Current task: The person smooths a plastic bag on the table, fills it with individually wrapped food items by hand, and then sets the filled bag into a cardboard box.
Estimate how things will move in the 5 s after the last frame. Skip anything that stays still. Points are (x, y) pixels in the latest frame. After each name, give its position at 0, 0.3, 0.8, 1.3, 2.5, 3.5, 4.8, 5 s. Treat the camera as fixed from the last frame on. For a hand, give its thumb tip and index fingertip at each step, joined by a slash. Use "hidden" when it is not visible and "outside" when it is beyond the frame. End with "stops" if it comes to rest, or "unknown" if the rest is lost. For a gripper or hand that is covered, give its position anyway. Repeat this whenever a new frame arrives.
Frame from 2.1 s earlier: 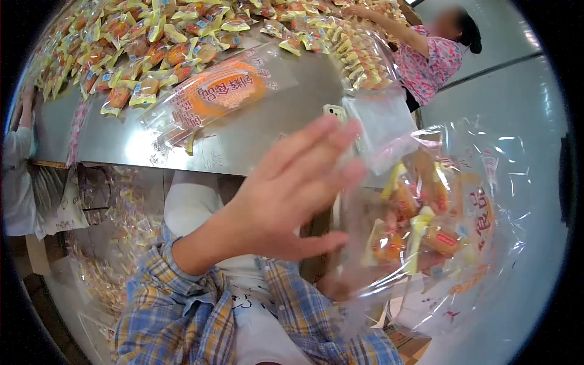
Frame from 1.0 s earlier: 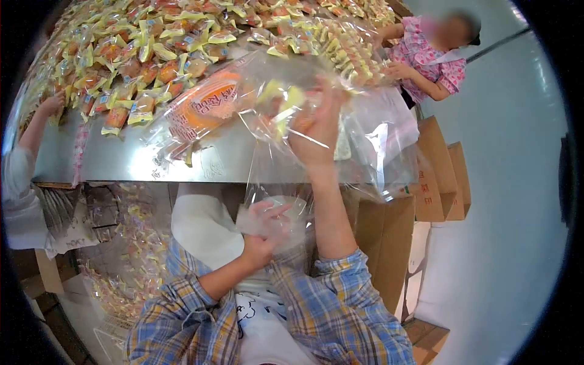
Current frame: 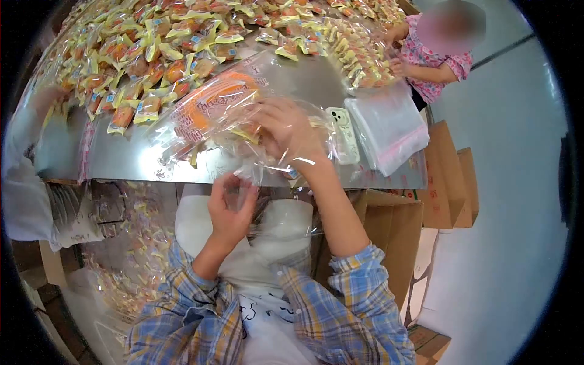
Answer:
clear printed plastic bag: (278, 160) (276, 143) (278, 148) (286, 152) (286, 152) (286, 152) (264, 158) (271, 163)
left hand: (254, 190)/(240, 171) (246, 201)/(234, 188) (230, 199)/(212, 174) (137, 106)/(135, 103) (227, 52)/(223, 51) (176, 21)/(176, 29) (210, 182)/(214, 169) (194, 180)/(198, 170)
right hand: (260, 130)/(252, 109) (264, 94)/(269, 70) (251, 140)/(251, 118) (247, 249)/(240, 246) (99, 244)/(105, 219) (193, 218)/(174, 215) (278, 112)/(282, 96) (290, 111)/(289, 104)

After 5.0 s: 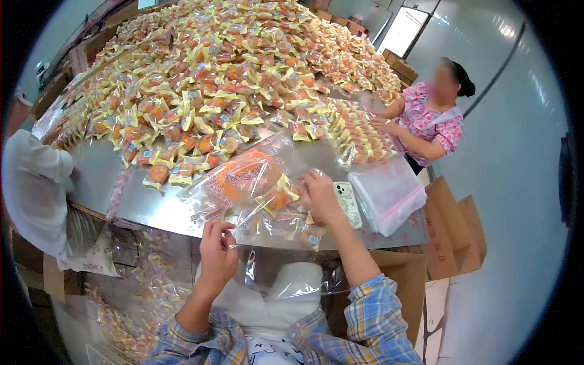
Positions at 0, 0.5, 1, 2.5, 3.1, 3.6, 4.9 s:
clear printed plastic bag: (287, 228) (296, 226) (296, 215) (304, 234) (288, 238) (290, 241) (297, 242)
yellow-edged wrapped cake: hidden hidden hidden (287, 211) (254, 248) (245, 246) (254, 239)
yellow-edged wrapped cake: hidden hidden hidden (252, 204) (252, 204) (252, 204) (268, 208)
left hand: (227, 236)/(232, 229) (239, 235)/(237, 234) (241, 245)/(238, 242) (292, 312)/(276, 274) (262, 256)/(253, 248) (266, 258)/(268, 251) (250, 246)/(254, 245)
right hand: (302, 187)/(302, 181) (312, 188)/(316, 184) (321, 176)/(331, 157) (267, 233)/(280, 203) (260, 260)/(255, 235) (255, 258)/(251, 239) (274, 224)/(293, 198)

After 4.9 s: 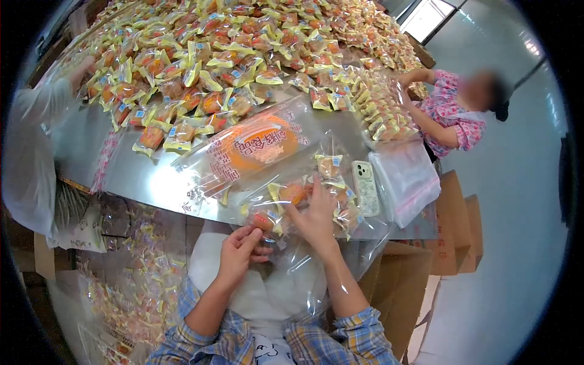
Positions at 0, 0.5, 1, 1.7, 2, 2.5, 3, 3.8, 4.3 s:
clear printed plastic bag: (312, 228) (311, 227) (310, 223) (303, 225) (303, 228) (299, 231) (298, 229) (293, 229) (298, 221)
yellow-edged wrapped cake: (262, 222) (262, 223) (257, 219) (250, 213) (249, 214) (247, 220) (248, 210) (237, 221) (236, 219)
yellow-edged wrapped cake: (293, 193) (295, 216) (285, 210) (275, 202) (272, 208) (265, 213) (270, 204) (254, 205) (255, 202)
left hand: (257, 231)/(261, 228) (259, 230)/(263, 229) (251, 226)/(256, 224) (256, 218)/(247, 204) (262, 224)/(256, 211) (271, 227)/(221, 197) (256, 214)/(212, 186) (220, 211)/(209, 193) (211, 218)/(206, 213)
right hand: (287, 205)/(312, 176) (284, 229)/(299, 203) (273, 243)/(280, 211) (274, 225)/(277, 203) (264, 227)/(270, 204) (273, 234)/(286, 203) (268, 211)/(270, 191) (266, 222)/(267, 197) (263, 222)/(266, 197)

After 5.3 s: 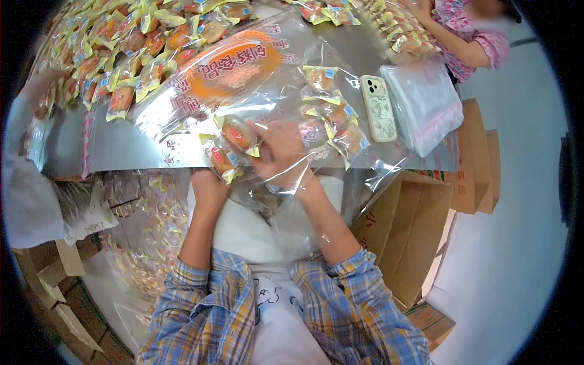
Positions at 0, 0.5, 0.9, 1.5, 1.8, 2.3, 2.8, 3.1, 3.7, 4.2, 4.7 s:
yellow-edged wrapped cake: (349, 140) (347, 140) (337, 150) (299, 119) (260, 116) (255, 110) (266, 111) (270, 112) (264, 120) (250, 115) (249, 121)
left hand: (226, 167)/(216, 153) (234, 168)/(216, 149) (226, 161)/(215, 148) (226, 160)/(216, 148) (230, 164)/(214, 146) (228, 158)/(220, 148) (227, 159)/(218, 148) (226, 178)/(221, 178) (229, 170)/(207, 147) (230, 169)/(208, 147) (211, 174)/(208, 165)
right hand: (254, 155)/(249, 124) (337, 150)/(353, 127) (324, 159)/(336, 140) (277, 137)/(281, 112) (270, 144)/(278, 108) (268, 155)/(262, 122) (268, 142)/(291, 109) (271, 137)/(286, 105) (281, 152)/(266, 133) (261, 156)/(252, 117) (264, 142)/(268, 104)

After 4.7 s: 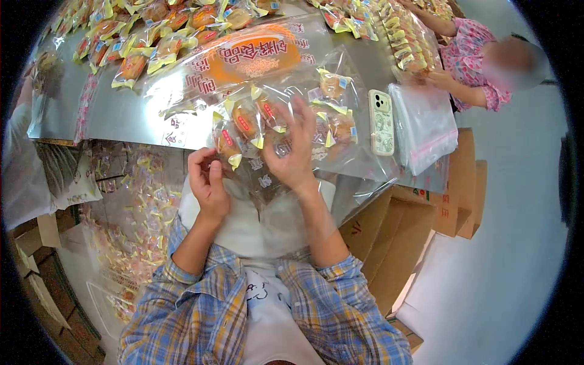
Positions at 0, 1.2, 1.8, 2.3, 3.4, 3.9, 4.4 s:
yellow-edged wrapped cake: (341, 128) (311, 99) (290, 96) (290, 96) (290, 96) (287, 100) (294, 102)
yellow-edged wrapped cake: (333, 86) (333, 86) (331, 86) (320, 89) (311, 94) stops
left hand: (214, 159)/(212, 150) (232, 164)/(228, 169) (232, 161)/(232, 159) stops
right hand: (272, 136)/(286, 100) (306, 124)/(325, 106) (319, 110)/(342, 89) (334, 100)/(329, 94) (307, 121)/(309, 99) (296, 129)/(302, 103) (312, 117)/(323, 98)

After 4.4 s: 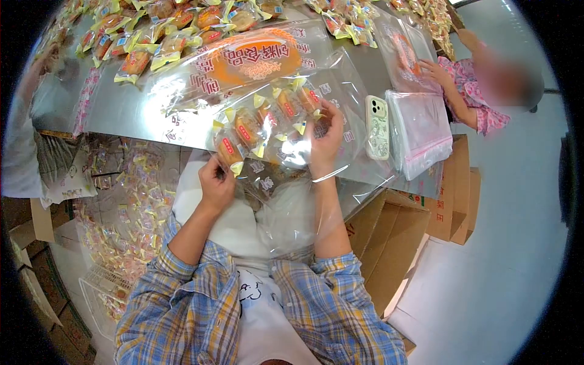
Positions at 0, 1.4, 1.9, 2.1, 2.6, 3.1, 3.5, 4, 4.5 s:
clear printed plastic bag: (303, 153) (301, 151) (300, 151) (298, 148) (300, 144) (306, 136) (292, 129) (284, 120) (286, 126)
yellow-edged wrapped cake: (247, 129) (251, 133) (252, 136) (252, 133) (265, 119) stops
left hand: (234, 161)/(233, 160) (226, 160)/(230, 171) (226, 160)/(231, 169) (225, 161)/(229, 168) (224, 159)/(227, 166) (211, 139)/(215, 141) (211, 161)/(210, 164) (221, 160)/(218, 143) (265, 201)/(273, 184)
right hand: (311, 121)/(322, 102) (253, 154)/(261, 156) (250, 176)/(251, 168) (245, 168)/(246, 159) (309, 207)/(312, 206) (303, 141)/(328, 101) (296, 116)/(308, 99) (314, 119)/(330, 96) (305, 137)/(337, 113)

